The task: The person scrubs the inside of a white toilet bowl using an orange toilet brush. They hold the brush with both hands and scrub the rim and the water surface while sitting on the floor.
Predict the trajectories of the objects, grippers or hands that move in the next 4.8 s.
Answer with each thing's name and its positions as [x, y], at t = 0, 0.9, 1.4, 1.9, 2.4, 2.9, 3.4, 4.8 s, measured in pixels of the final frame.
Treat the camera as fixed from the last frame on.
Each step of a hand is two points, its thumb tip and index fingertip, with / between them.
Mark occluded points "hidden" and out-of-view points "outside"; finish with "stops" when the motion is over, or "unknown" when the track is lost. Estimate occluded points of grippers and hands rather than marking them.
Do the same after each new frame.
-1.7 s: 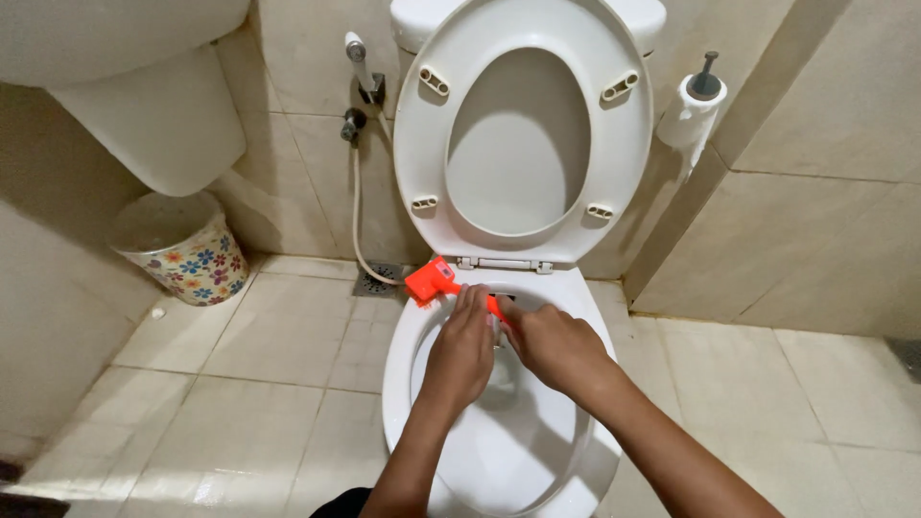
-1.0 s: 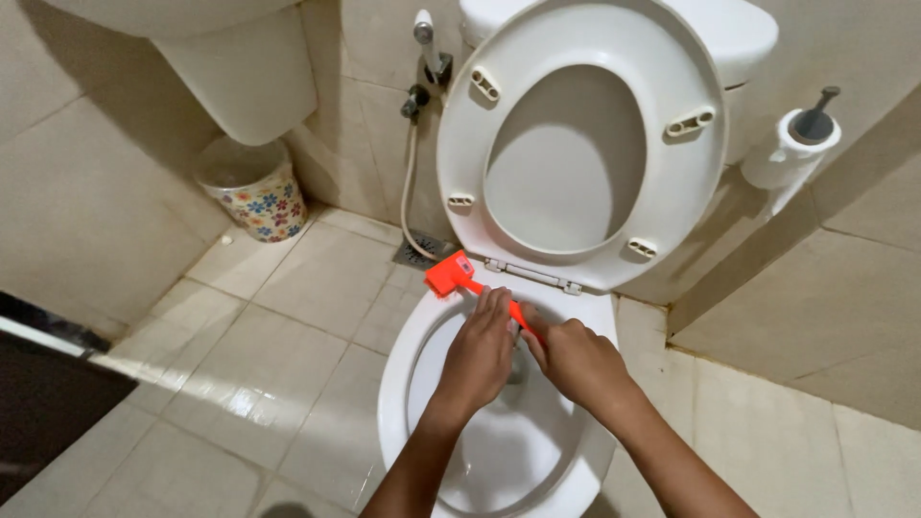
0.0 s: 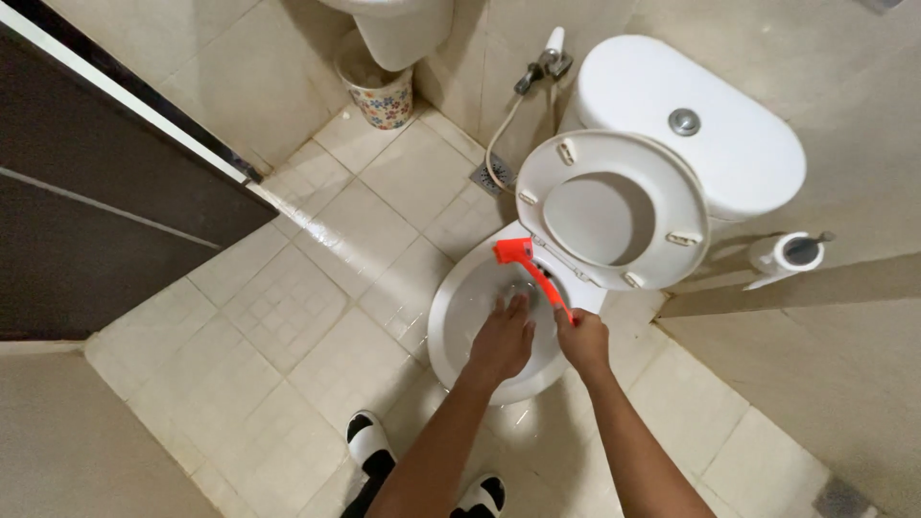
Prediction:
orange toilet brush: [540, 278] [579, 380] [597, 394] [621, 434] [613, 385] [581, 380] [566, 355] [565, 322]
left hand: [532, 324]/[522, 297] [610, 483]/[595, 420] [635, 493]/[609, 427] outside/[627, 462] [605, 450]/[615, 408] [562, 429]/[573, 397] [555, 399]/[567, 373] [550, 364]/[567, 339]
right hand: [558, 306]/[560, 321] [630, 456]/[621, 500] [659, 502]/outside outside [632, 462]/[613, 471] [580, 429]/[565, 435] [569, 396]/[549, 414] [560, 362]/[542, 389]

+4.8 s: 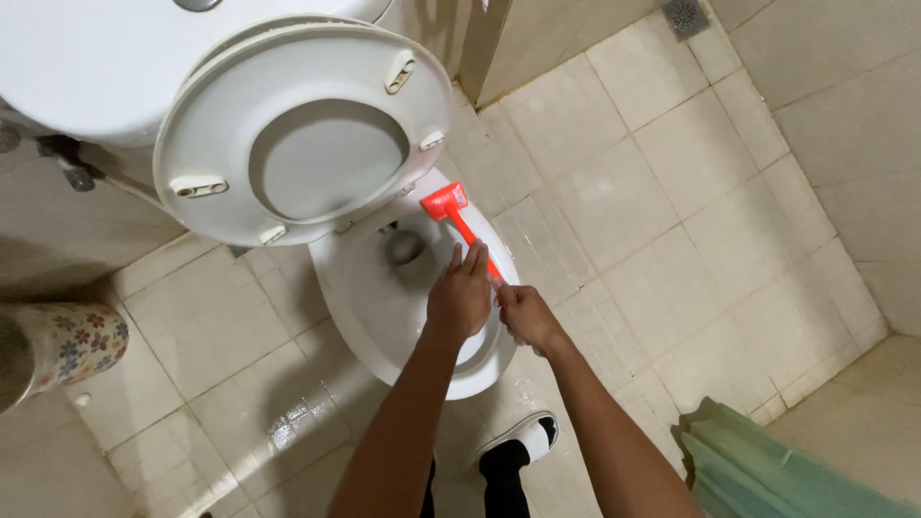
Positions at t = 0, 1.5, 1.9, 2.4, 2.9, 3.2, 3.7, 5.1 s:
orange toilet brush: [468, 235] [480, 248] [471, 217] [517, 279] [519, 294] [527, 341] [531, 351] [526, 312]
left hand: [486, 281]/[481, 245] [493, 304]/[492, 264] [486, 262]/[478, 227] [527, 334]/[526, 295] [531, 341]/[528, 310] [539, 395]/[538, 362] [543, 393]/[537, 360] [533, 354]/[543, 329]
right hand: [494, 277]/[498, 310] [503, 296]/[496, 334] [492, 257]/[487, 297] [539, 330]/[524, 360] [542, 347]/[535, 383] [549, 395]/[548, 434] [552, 396]/[547, 432] [549, 360]/[550, 393]

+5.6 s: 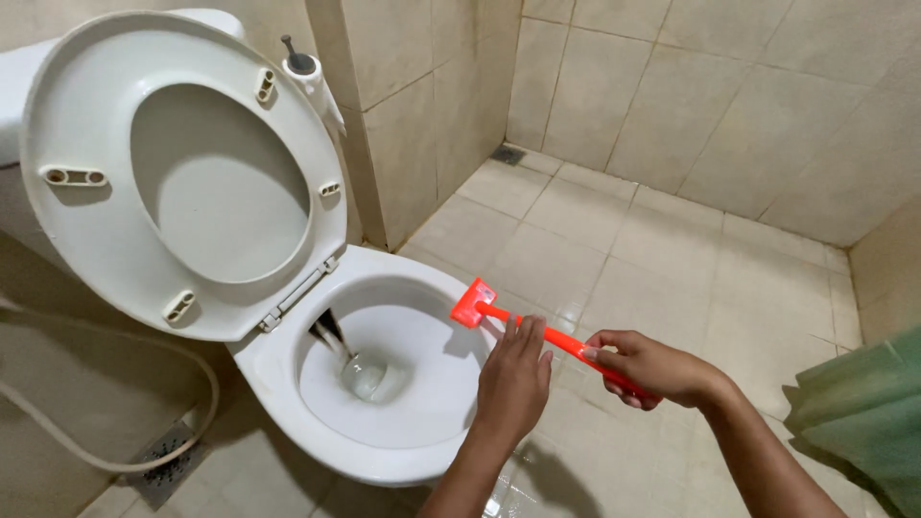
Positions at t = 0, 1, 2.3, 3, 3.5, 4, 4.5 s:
orange toilet brush: [507, 317] [484, 299] [549, 352] [561, 361] [549, 341] [525, 323] [429, 279]
left hand: [549, 355]/[538, 320] [512, 329]/[497, 297] [573, 390]/[570, 341] [584, 405]/[578, 355] [558, 380]/[561, 338] [545, 356]/[540, 319] [449, 314]/[444, 277]
right hand: [587, 351]/[596, 371] [538, 349]/[531, 318] [633, 383]/[621, 351] [637, 403]/[618, 368] [620, 390]/[608, 354] [592, 368]/[581, 336] [477, 314]/[471, 290]

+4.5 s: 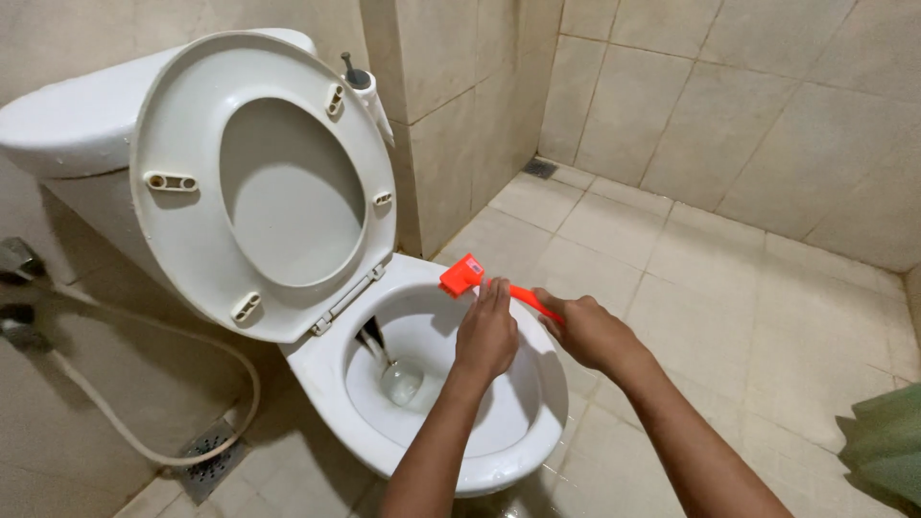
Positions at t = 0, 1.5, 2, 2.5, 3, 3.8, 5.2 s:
orange toilet brush: [491, 283] [613, 345] [607, 330] [609, 328] [642, 352] [614, 330] [612, 336]
left hand: [508, 318]/[504, 282] [610, 384]/[611, 339] [606, 372]/[605, 326] [617, 371]/[613, 327] [648, 398]/[644, 347] [610, 368]/[604, 321] [611, 375]/[603, 330]
right hand: [539, 318]/[532, 295] [682, 395]/[664, 358] [662, 377]/[654, 347] [670, 378]/[658, 346] [716, 400]/[698, 361] [659, 377]/[650, 349] [662, 386]/[653, 352]

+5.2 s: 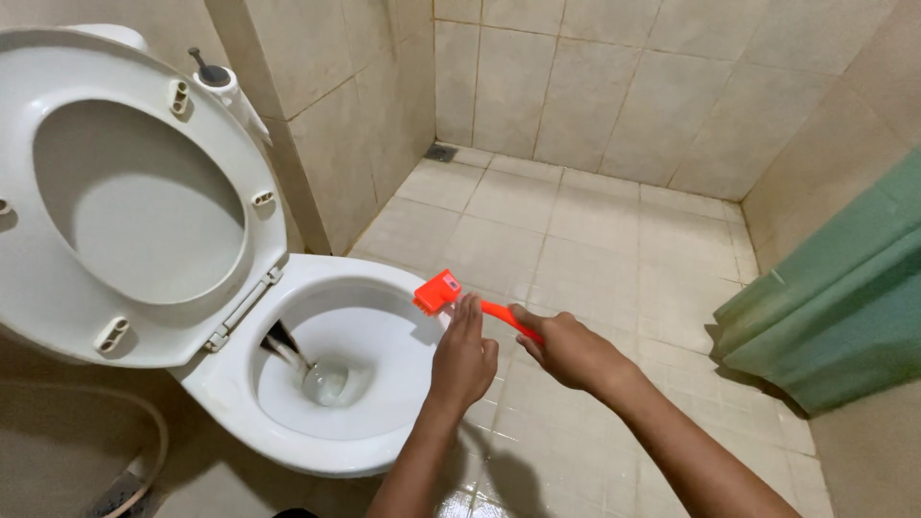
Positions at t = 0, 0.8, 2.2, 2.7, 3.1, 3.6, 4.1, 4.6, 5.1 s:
orange toilet brush: [476, 304] [460, 293] [448, 301] [485, 314] [474, 310] [477, 302] [436, 286] [351, 280] [289, 306]
left hand: [485, 339]/[473, 299] [471, 309]/[452, 288] [462, 315]/[441, 293] [507, 335]/[480, 307] [515, 351]/[501, 312] [516, 346]/[504, 299] [473, 324]/[459, 287] [393, 310]/[375, 279] [338, 321]/[314, 297]
right hand: [519, 340]/[511, 311] [497, 326]/[485, 302] [487, 338]/[475, 307] [533, 345]/[522, 315] [521, 346]/[508, 317] [548, 341]/[524, 304] [498, 325]/[479, 293] [411, 309]/[400, 288] [357, 324]/[340, 303]

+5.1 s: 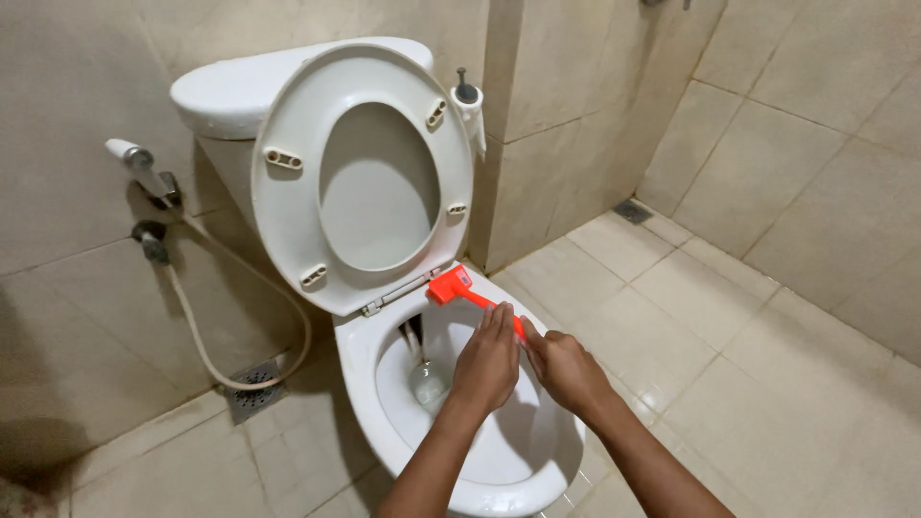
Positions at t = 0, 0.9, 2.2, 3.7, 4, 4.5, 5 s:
orange toilet brush: [482, 302] [393, 345] [366, 334] [410, 406] [390, 381] [415, 407] [422, 412]
left hand: [514, 337]/[503, 305] [442, 378]/[422, 339] [397, 358]/[387, 328] [464, 431]/[447, 393] [435, 405]/[420, 371] [472, 434]/[452, 391] [478, 445]/[459, 403]
right hand: [529, 348]/[522, 322] [455, 369]/[445, 349] [413, 365]/[411, 348] [483, 427]/[468, 401] [456, 403]/[443, 379] [495, 425]/[472, 395] [502, 436]/[483, 407]

